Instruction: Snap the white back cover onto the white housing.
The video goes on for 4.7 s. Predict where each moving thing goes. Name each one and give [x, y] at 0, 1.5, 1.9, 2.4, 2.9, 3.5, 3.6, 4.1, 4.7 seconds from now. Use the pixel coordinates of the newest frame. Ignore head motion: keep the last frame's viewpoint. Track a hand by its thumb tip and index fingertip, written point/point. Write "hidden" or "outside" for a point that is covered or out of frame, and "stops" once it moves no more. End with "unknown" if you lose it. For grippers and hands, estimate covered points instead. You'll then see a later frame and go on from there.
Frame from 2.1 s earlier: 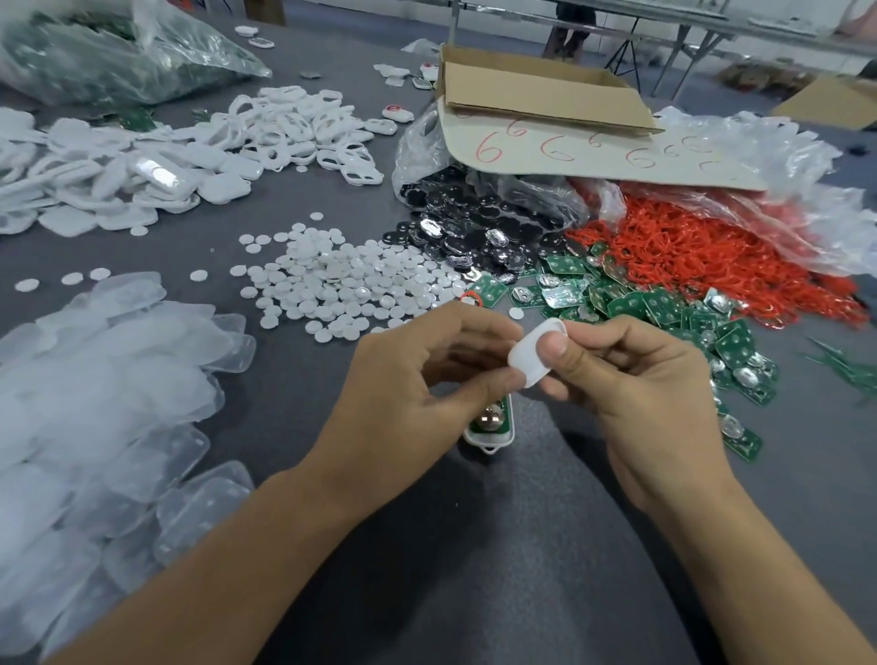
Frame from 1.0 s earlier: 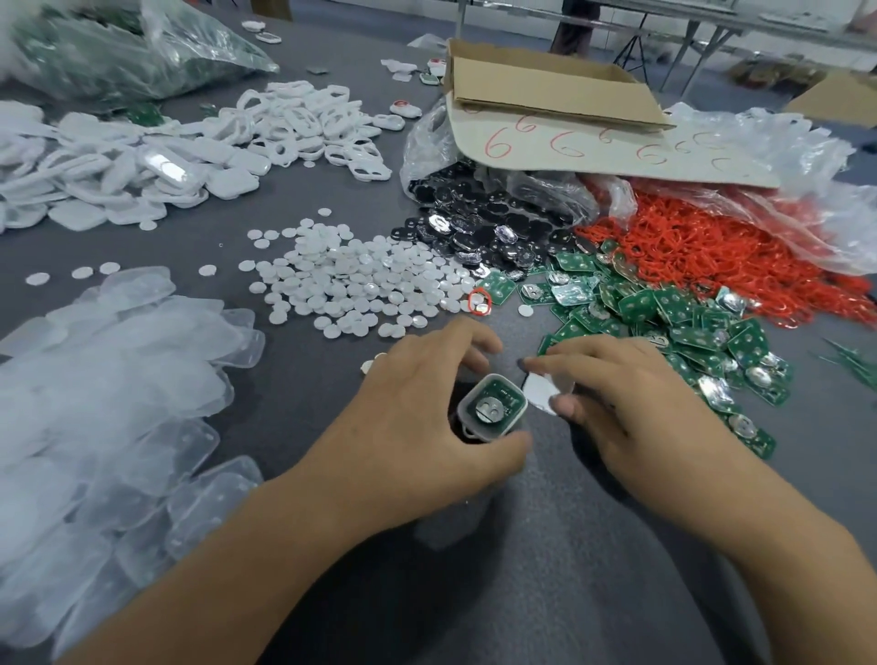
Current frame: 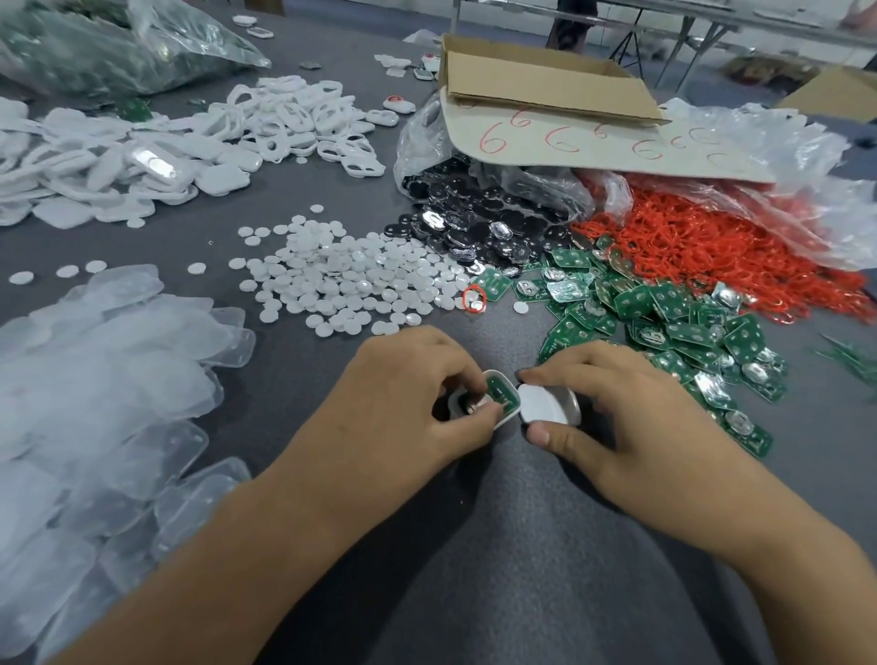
white back cover: [548, 404] [545, 406] [544, 405] [518, 394] [489, 404] [486, 398] [486, 398] [485, 394] [588, 381]
white housing with green circuit board: [488, 400] [484, 400] [485, 398] [481, 406] [472, 409] [469, 403] [468, 402] [475, 400] [494, 407]
left hand: [506, 404]/[492, 396] [506, 404]/[484, 389] [510, 405]/[487, 389] [511, 440]/[490, 351] [501, 438]/[479, 341] [492, 430]/[478, 346] [489, 429]/[479, 346] [480, 419]/[479, 354] [517, 430]/[506, 386]
right hand: [526, 435]/[514, 382] [510, 419]/[504, 392] [513, 430]/[504, 370] [518, 418]/[499, 373] [486, 438]/[474, 401] [491, 431]/[474, 396] [489, 438]/[472, 397] [477, 429]/[492, 402] [612, 383]/[579, 335]

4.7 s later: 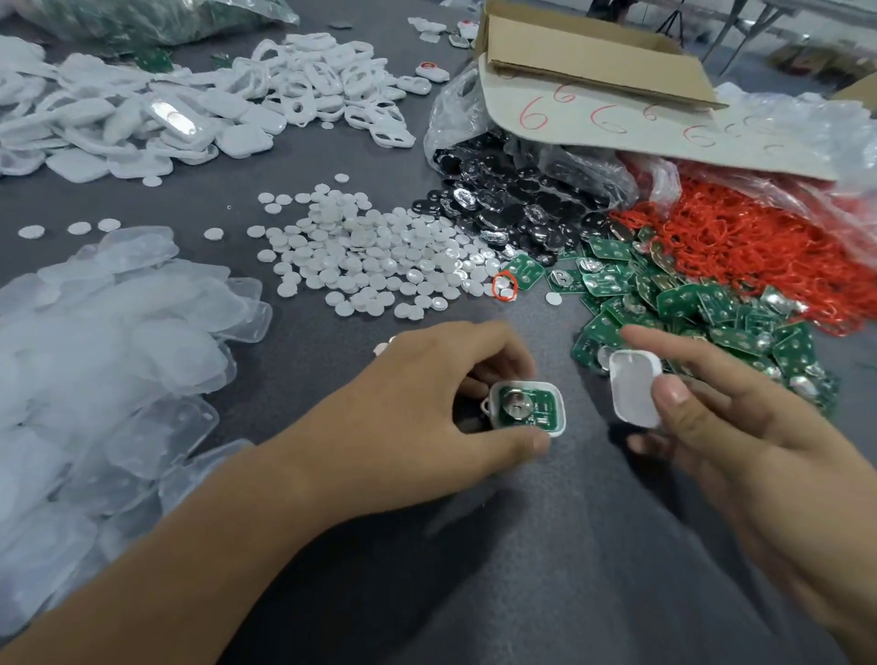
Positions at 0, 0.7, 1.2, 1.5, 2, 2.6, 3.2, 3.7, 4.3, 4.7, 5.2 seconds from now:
white back cover: [636, 388] [633, 399] [636, 441] [636, 441] [636, 441] [630, 450] [642, 422] [654, 424] [626, 471] [535, 400] [522, 404]
left hand: [548, 434]/[539, 386] [547, 415]/[543, 400] [554, 414]/[542, 402] [555, 418]/[541, 401] [554, 424]/[537, 403] [553, 418]/[537, 407] [566, 409]/[548, 377] [561, 410]/[547, 389] [545, 454]/[533, 351] [535, 444]/[530, 340] [544, 444]/[530, 340]
right hand: [660, 393]/[624, 336] [621, 417]/[619, 362] [586, 428]/[588, 363] [547, 429]/[556, 393] [545, 434]/[555, 402] [622, 443]/[619, 420] [662, 405]/[633, 391] [662, 419]/[656, 403] [623, 494]/[589, 435] [534, 417]/[519, 387] [534, 443]/[516, 409]

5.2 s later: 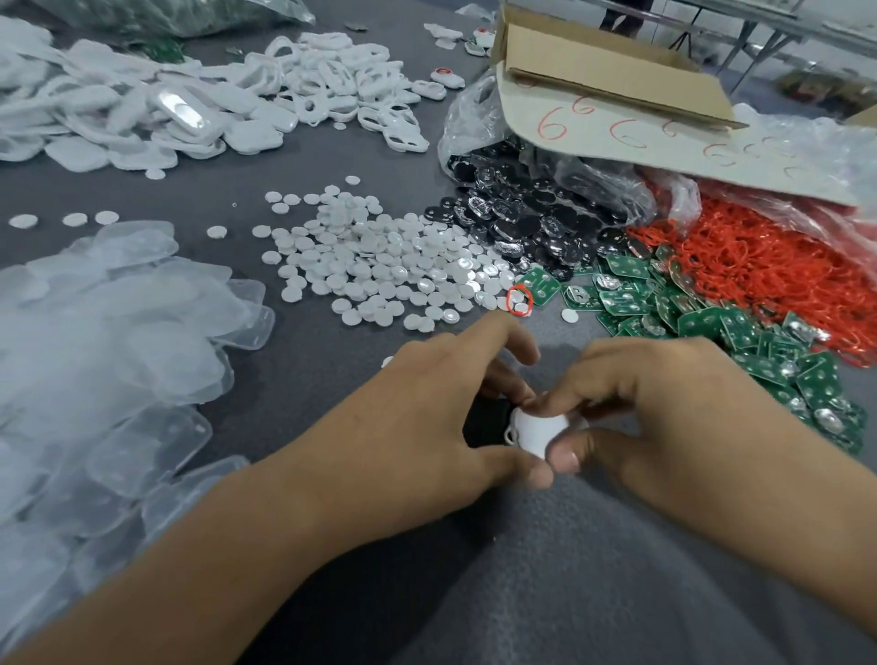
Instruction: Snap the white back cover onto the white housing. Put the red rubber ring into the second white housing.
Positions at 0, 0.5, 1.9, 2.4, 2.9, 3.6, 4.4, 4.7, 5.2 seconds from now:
white back cover: [541, 429] [554, 418] outside outside hidden hidden outside outside hidden
white housing with green circuit board: [530, 433] [548, 425] outside outside hidden hidden outside outside hidden
white housing with two holes: hidden hidden hidden hidden hidden hidden [541, 527] [548, 545] [548, 545]
left hand: [565, 475]/[552, 361] [525, 445]/[549, 361] outside outside [475, 258]/[494, 249] [371, 135]/[371, 133] [597, 544]/[583, 479] [724, 347]/[731, 342] [491, 291]/[516, 280]
right hand: [551, 471]/[534, 435] [523, 464]/[543, 413] outside outside [478, 292]/[463, 254] [402, 141]/[395, 146] [560, 525]/[539, 460] [720, 355]/[698, 339] [558, 318]/[534, 311]

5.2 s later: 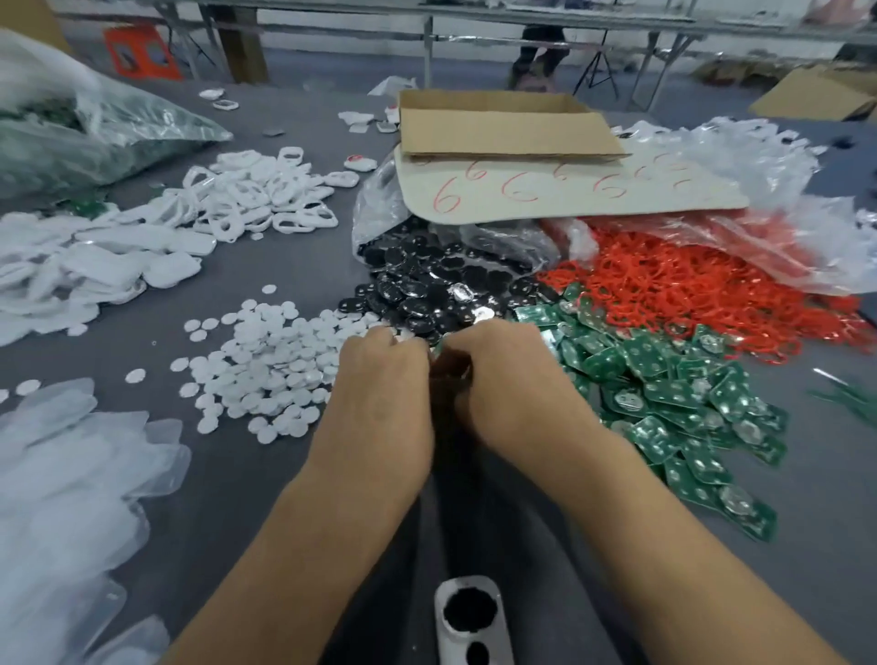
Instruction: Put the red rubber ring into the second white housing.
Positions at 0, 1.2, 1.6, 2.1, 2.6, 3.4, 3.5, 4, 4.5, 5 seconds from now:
white housing with two holes: [473, 628] [473, 628] [473, 628] [473, 628] [473, 628] [479, 646] [479, 644] [480, 639] [480, 640] [474, 646]
red rubber ring: hidden [473, 453] [481, 470] hidden hidden [451, 646] [451, 643] [443, 643] [445, 635] [437, 642]
left hand: [403, 375]/[427, 358] [467, 476]/[469, 464] [476, 469]/[483, 437] [470, 471]/[484, 465] [458, 471]/[472, 471] outside/[506, 504] outside/[504, 505] outside/[494, 514] outside/[487, 516] outside/[488, 523]
right hand: [468, 390]/[447, 386] [482, 469]/[470, 452] [485, 474]/[471, 485] [489, 461]/[497, 477] [481, 490]/[464, 448] outside/[422, 638] outside/[422, 632] outside/[440, 636] outside/[445, 633] outside/[440, 646]

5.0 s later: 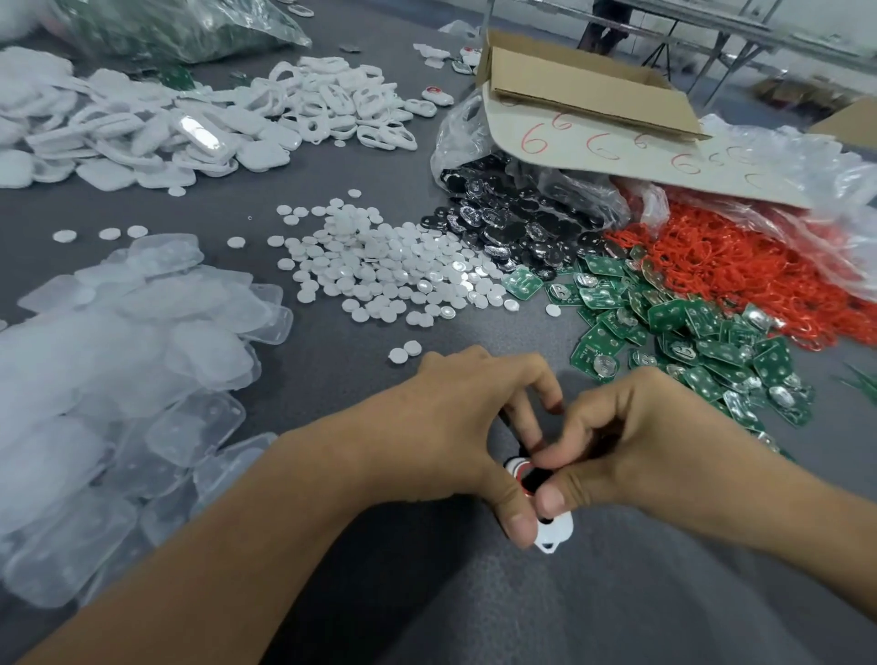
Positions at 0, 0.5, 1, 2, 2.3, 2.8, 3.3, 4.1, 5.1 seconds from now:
white housing with two holes: [540, 506] [542, 505] [542, 504] [536, 475] [536, 475] [536, 480] stops
red rubber ring: [536, 477] [535, 478] [539, 477] [575, 399] [581, 410] [552, 451] [538, 456] stops
left hand: [546, 549]/[565, 412] [545, 550]/[562, 412] [547, 551]/[561, 418] [560, 399]/[556, 398] [563, 394]/[560, 389] [529, 541]/[576, 393] [533, 542]/[574, 392] [533, 544]/[561, 390] [540, 442]/[547, 434]
right hand: [525, 521]/[532, 485] [526, 512]/[536, 475] [528, 503]/[538, 462] [566, 418]/[577, 395] [564, 417]/[569, 389] [541, 476]/[544, 444] [528, 490]/[532, 448] [524, 494]/[549, 454] [543, 473]/[551, 478]

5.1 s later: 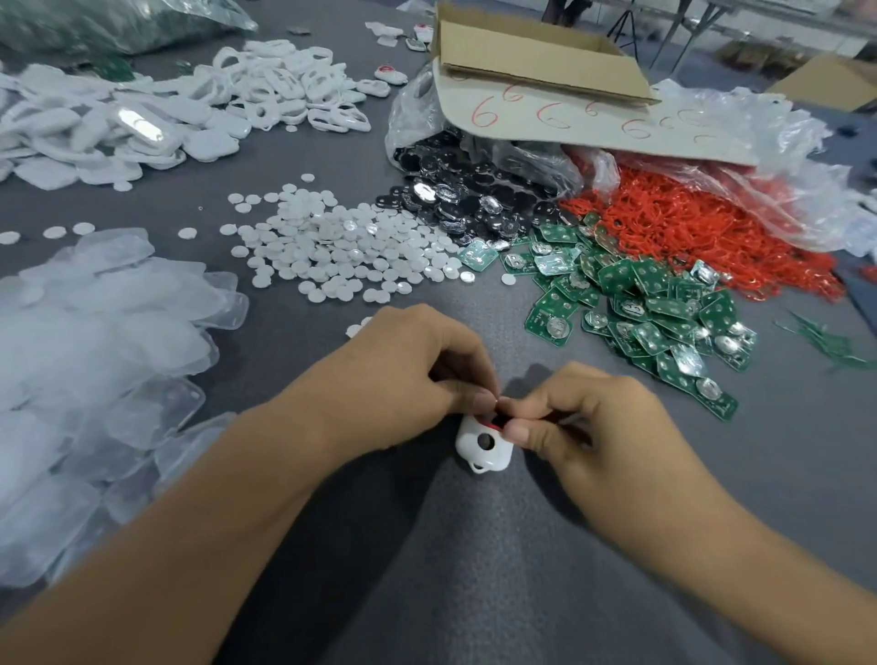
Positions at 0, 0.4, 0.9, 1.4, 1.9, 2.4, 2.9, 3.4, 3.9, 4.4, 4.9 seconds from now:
white housing with two holes: [485, 437] [485, 438] [507, 428] [503, 415] stops
red rubber ring: [492, 418] [494, 412] [499, 395] [501, 388] [503, 387] [508, 362] [528, 342] [520, 342] [503, 395] stops
left hand: [494, 402]/[500, 394] [499, 434]/[501, 407] [527, 427]/[493, 397] [517, 409]/[500, 388] [526, 417]/[499, 386] [517, 387]/[510, 364] [512, 346]/[509, 347] [512, 338]/[505, 342] [515, 465]/[519, 334] [509, 464]/[516, 350] [507, 464]/[505, 357]
right hand: [498, 430]/[503, 433] [490, 437]/[500, 417] [516, 399]/[506, 391] [514, 404]/[506, 381] [517, 395]/[507, 379] [522, 377]/[505, 353] [516, 368]/[527, 334] [509, 360]/[513, 329] [503, 414]/[504, 396] [501, 427]/[501, 400] [504, 417]/[501, 406]

